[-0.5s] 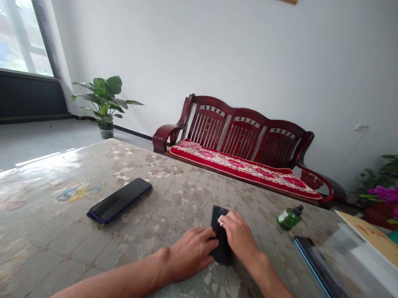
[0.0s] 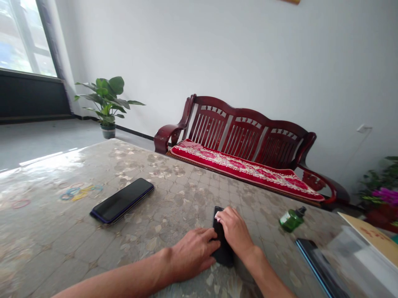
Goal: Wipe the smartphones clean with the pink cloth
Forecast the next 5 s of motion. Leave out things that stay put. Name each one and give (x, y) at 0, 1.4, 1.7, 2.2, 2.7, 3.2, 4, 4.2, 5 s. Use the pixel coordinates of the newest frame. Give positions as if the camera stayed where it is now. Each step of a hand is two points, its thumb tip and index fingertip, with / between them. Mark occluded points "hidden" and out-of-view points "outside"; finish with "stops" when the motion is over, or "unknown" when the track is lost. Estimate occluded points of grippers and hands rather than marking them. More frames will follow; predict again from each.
small pink cloth: (218, 215) (219, 225) (224, 217) (225, 214) (219, 215) (215, 220) (218, 230) stops
left hand: (214, 263)/(220, 253) (214, 263)/(219, 254) (213, 261)/(218, 254) (213, 263)/(219, 254) (214, 263)/(216, 256) (214, 263)/(216, 258) (212, 236)/(206, 245) (206, 227)/(204, 234) (212, 227)/(230, 221)
right hand: (223, 218)/(217, 222) (226, 228)/(219, 231) (229, 219)/(223, 222) (231, 215)/(224, 218) (225, 217)/(218, 221) (222, 222)/(215, 227) (223, 232)/(217, 236) stops

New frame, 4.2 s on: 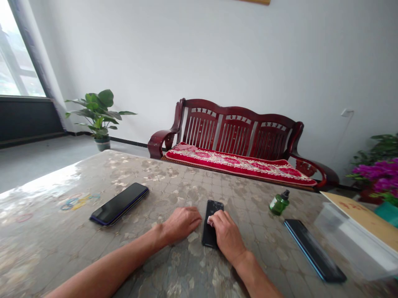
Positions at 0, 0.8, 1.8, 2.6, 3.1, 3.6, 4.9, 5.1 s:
small pink cloth: (210, 221) (211, 222) (210, 220) (209, 214) (208, 213) (208, 202) (213, 209) (215, 209)
left hand: (199, 219)/(198, 226) (207, 220)/(223, 212) (203, 245)/(206, 232) (207, 248)/(206, 243) stops
right hand: (215, 222)/(210, 227) (215, 222)/(210, 227) (216, 221)/(209, 223) (215, 216)/(208, 221) (215, 213)/(209, 218) (212, 202)/(207, 207) (219, 211)/(212, 214) (220, 210)/(213, 213)

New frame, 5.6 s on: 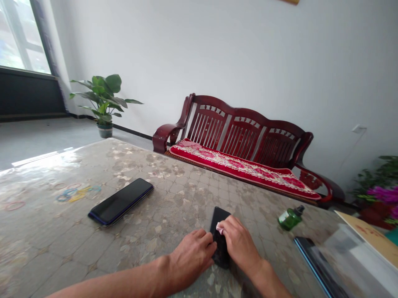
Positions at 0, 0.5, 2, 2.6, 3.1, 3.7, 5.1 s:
small pink cloth: (220, 227) (215, 227) (211, 218) (211, 216) (212, 217) (214, 217) (215, 209)
right hand: (227, 230)/(218, 234) (222, 229)/(215, 233) (219, 220)/(210, 223) (217, 217)/(210, 220) (219, 218)/(211, 221) (221, 217)/(213, 220) (221, 209)/(214, 213)

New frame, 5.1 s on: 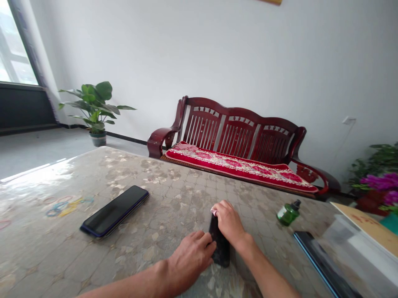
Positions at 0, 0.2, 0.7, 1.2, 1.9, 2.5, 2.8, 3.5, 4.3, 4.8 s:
small pink cloth: (213, 210) (210, 221) (213, 210) (211, 209) (209, 219) (208, 224) (209, 220) (207, 225) (210, 212) (214, 210)
right hand: (219, 211)/(213, 215) (216, 220)/(210, 224) (218, 210)/(212, 214) (216, 209)/(211, 213) (215, 219)/(208, 223) (214, 223)/(208, 228) (215, 219)/(208, 224) (213, 224)/(207, 229) (215, 211)/(209, 215) (220, 211)/(213, 214)

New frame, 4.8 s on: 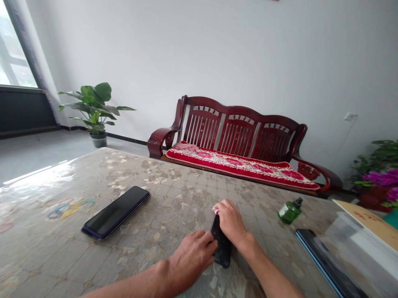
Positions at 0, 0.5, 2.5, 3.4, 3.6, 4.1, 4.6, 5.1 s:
black smartphone: (221, 237) (220, 237) (218, 235) (219, 224) (216, 223) (212, 222) stops
small pink cloth: (215, 209) (216, 215) (223, 221) (235, 212) (226, 216) (210, 220) (220, 218) (213, 220)
left hand: (213, 260)/(214, 253) (213, 260)/(214, 252) (214, 233)/(213, 234) (206, 226)/(208, 226) stops
right hand: (221, 210)/(214, 213) (222, 216)/(214, 218) (224, 219)/(221, 219) (242, 213)/(235, 209) (233, 218)/(225, 215) (216, 224)/(207, 222) (220, 224)/(217, 218) (218, 226)/(210, 223)

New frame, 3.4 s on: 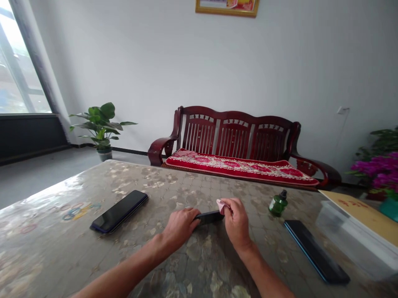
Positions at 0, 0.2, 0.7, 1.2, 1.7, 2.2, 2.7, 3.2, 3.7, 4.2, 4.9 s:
small pink cloth: (221, 205) (212, 210) (198, 214) (207, 212) (200, 214) (208, 210) (213, 209) (210, 210) (216, 208) (208, 211) (212, 210)
right hand: (227, 206)/(221, 203) (218, 211)/(211, 209) (202, 217)/(196, 216) (207, 217)/(204, 212) (204, 218)/(197, 216) (211, 216)/(204, 212) (215, 213)/(210, 212) (213, 214)/(208, 213) (219, 211)/(213, 211) (212, 215)/(206, 215) (215, 212)/(210, 213)

